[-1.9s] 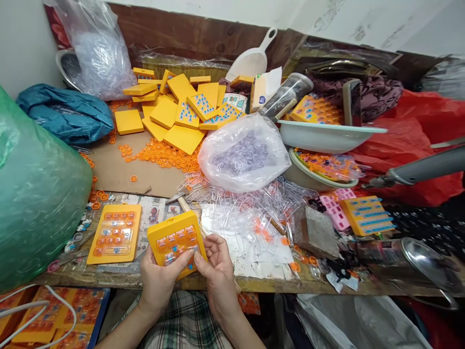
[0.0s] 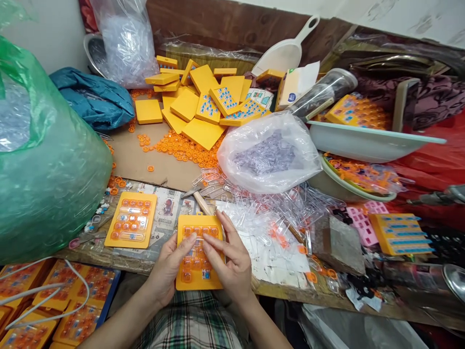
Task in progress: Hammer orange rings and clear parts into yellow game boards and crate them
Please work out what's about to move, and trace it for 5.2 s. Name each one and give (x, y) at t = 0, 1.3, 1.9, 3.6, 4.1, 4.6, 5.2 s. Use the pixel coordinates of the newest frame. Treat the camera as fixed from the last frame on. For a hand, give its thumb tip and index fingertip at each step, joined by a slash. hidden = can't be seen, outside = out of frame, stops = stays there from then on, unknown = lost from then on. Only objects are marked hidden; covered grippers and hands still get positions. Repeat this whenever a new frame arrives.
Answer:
yellow game board with orange rings and clear covers: (199, 252) (191, 233) (187, 235) (131, 225) stops
yellow game board with blue squares: (203, 133) (203, 133) (203, 133) (206, 118) (193, 252) (194, 249) (213, 238)
small hammer with wooden handle: (207, 210) (207, 210) (207, 210) (207, 210) (207, 210) (216, 225) (274, 239)
left hand: (195, 234)/(198, 224) (191, 252)/(194, 224) (196, 257)/(185, 230) (201, 116)/(194, 104) (199, 228)/(193, 202) (193, 281)/(191, 237) (200, 186)/(207, 189)
right hand: (206, 244)/(201, 232) (214, 254)/(210, 249) (200, 255)/(205, 225) (220, 253)/(217, 241) (202, 245)/(211, 215) (225, 233)/(219, 215) (259, 239)/(259, 228)

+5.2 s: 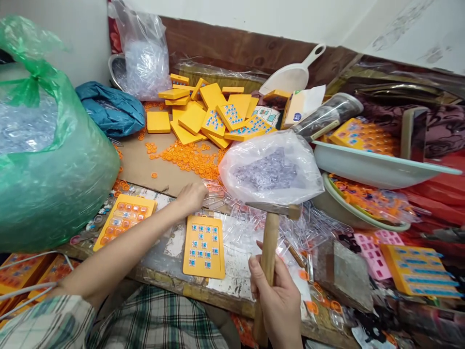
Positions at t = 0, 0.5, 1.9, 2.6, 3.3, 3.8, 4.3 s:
small hammer with wooden handle: (268, 257) (258, 262) (248, 269) (237, 260) (248, 268) (254, 269) (255, 269)
left hand: (200, 196)/(206, 199) (198, 194)/(202, 196) (212, 232)/(224, 221) (212, 233)/(217, 217) (186, 200)/(192, 192) (168, 181)/(167, 182) (173, 182)/(175, 183)
right hand: (252, 255)/(255, 244) (250, 272)/(249, 264) (245, 285)/(251, 259) (243, 282)/(241, 254) (244, 282)/(249, 260) (247, 281)/(255, 264) (248, 278)/(256, 263)

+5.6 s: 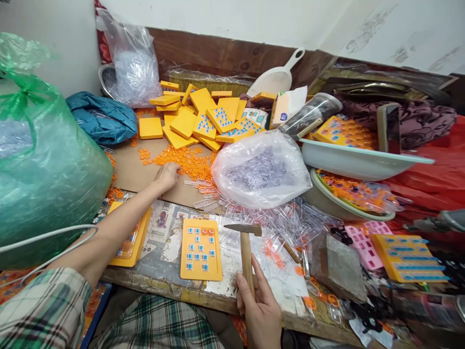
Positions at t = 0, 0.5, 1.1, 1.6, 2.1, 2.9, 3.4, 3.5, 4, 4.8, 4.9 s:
yellow game board with orange rings and clear covers: (129, 242) (129, 242) (129, 242) (129, 242) (129, 242) (129, 242) (129, 242) (129, 242) (129, 242) (126, 219) (126, 218)
small hammer with wooden handle: (246, 262) (243, 261) (217, 255) (216, 256) (238, 265) (222, 259) (210, 254) (211, 255) (211, 253) (248, 261) (249, 264)
left hand: (177, 173)/(181, 170) (184, 195)/(191, 189) (194, 231)/(203, 214) (192, 232)/(204, 211) (184, 178)/(188, 179) (190, 230)/(195, 213) (188, 231)/(189, 206) (188, 231)/(187, 205) (189, 230)/(193, 204) (192, 184)/(198, 183) (195, 178)/(199, 179)
right hand: (239, 272)/(247, 255) (236, 273)/(246, 254) (223, 274)/(220, 248) (224, 275)/(219, 249) (231, 277)/(240, 257) (221, 275)/(222, 249) (219, 274)/(216, 247) (219, 273)/(217, 246) (219, 273)/(215, 246) (239, 273)/(251, 256) (240, 273)/(252, 255)

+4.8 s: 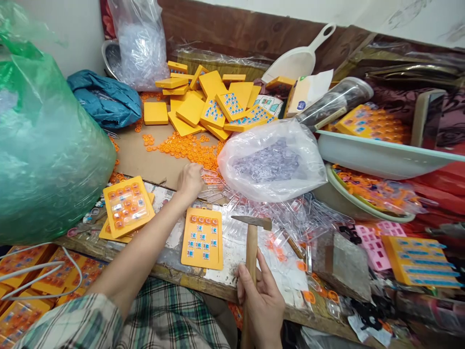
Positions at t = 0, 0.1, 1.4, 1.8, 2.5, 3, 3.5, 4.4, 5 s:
yellow game board with orange rings and clear covers: (129, 205) (129, 204) (129, 203) (129, 203) (125, 204) (121, 209) (116, 212) stops
small hammer with wooden handle: (251, 254) (252, 257) (249, 268) (237, 259) (254, 260) (254, 261) (234, 266) (254, 261) (251, 260)
left hand: (198, 173)/(203, 173) (201, 167)/(205, 169) (213, 229)/(226, 214) (210, 230)/(220, 210) (196, 164)/(200, 163) (193, 175)/(197, 174) (201, 239)/(208, 225) (206, 181)/(214, 179) (177, 227)/(182, 221)
right hand: (242, 265)/(255, 248) (243, 265)/(256, 248) (245, 287)/(250, 263) (244, 287)/(245, 260) (246, 272)/(256, 256) (245, 272)/(254, 255) (235, 288)/(238, 261) (246, 273)/(256, 255) (243, 272)/(253, 254)

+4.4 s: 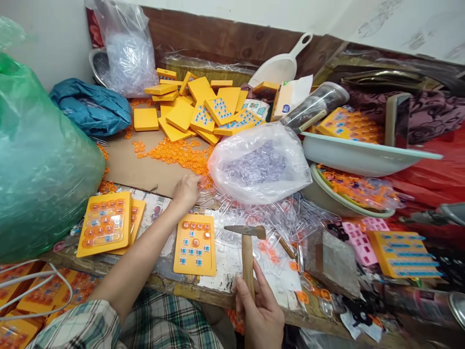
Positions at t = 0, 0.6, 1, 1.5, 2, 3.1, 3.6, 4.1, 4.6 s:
small hammer with wooden handle: (247, 264) (244, 263) (231, 279) (228, 286) (215, 282) (250, 268) (212, 279) (225, 276) (250, 260)
left hand: (198, 185)/(206, 182) (170, 233)/(175, 227) (167, 235)/(174, 219) (187, 253)/(194, 229) (189, 249)/(192, 226) (184, 194)/(190, 186) (180, 250)/(187, 226) (180, 241)/(181, 219) (201, 172)/(206, 168)
right hand: (239, 277)/(249, 258) (235, 276)/(246, 256) (229, 301)/(233, 276) (229, 317)/(235, 290) (226, 312)/(221, 280) (240, 280)/(251, 263) (220, 303)/(217, 275) (224, 295)/(225, 270) (241, 272)/(253, 255)

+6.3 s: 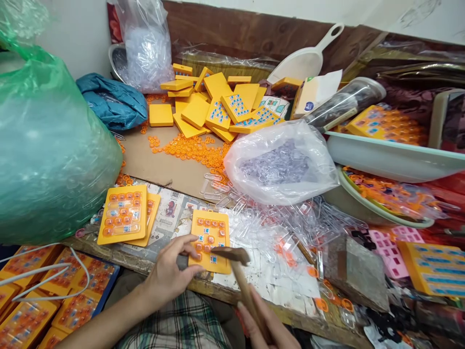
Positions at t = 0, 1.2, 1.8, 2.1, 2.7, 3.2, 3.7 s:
small hammer with wooden handle: (243, 284) (273, 262) (245, 287) (242, 283) (262, 256) (234, 232) (233, 228)
left hand: (198, 253)/(198, 233) (197, 186)/(202, 184) (208, 249)/(223, 227) (209, 250)/(219, 224) (189, 196)/(191, 178) (200, 246)/(192, 225) (177, 228)/(173, 186)
right hand: (249, 301)/(252, 276) (263, 276)/(277, 260) (250, 318)/(249, 288) (250, 315)/(245, 285) (255, 267)/(265, 249) (233, 240)/(235, 223) (232, 238)/(237, 223)

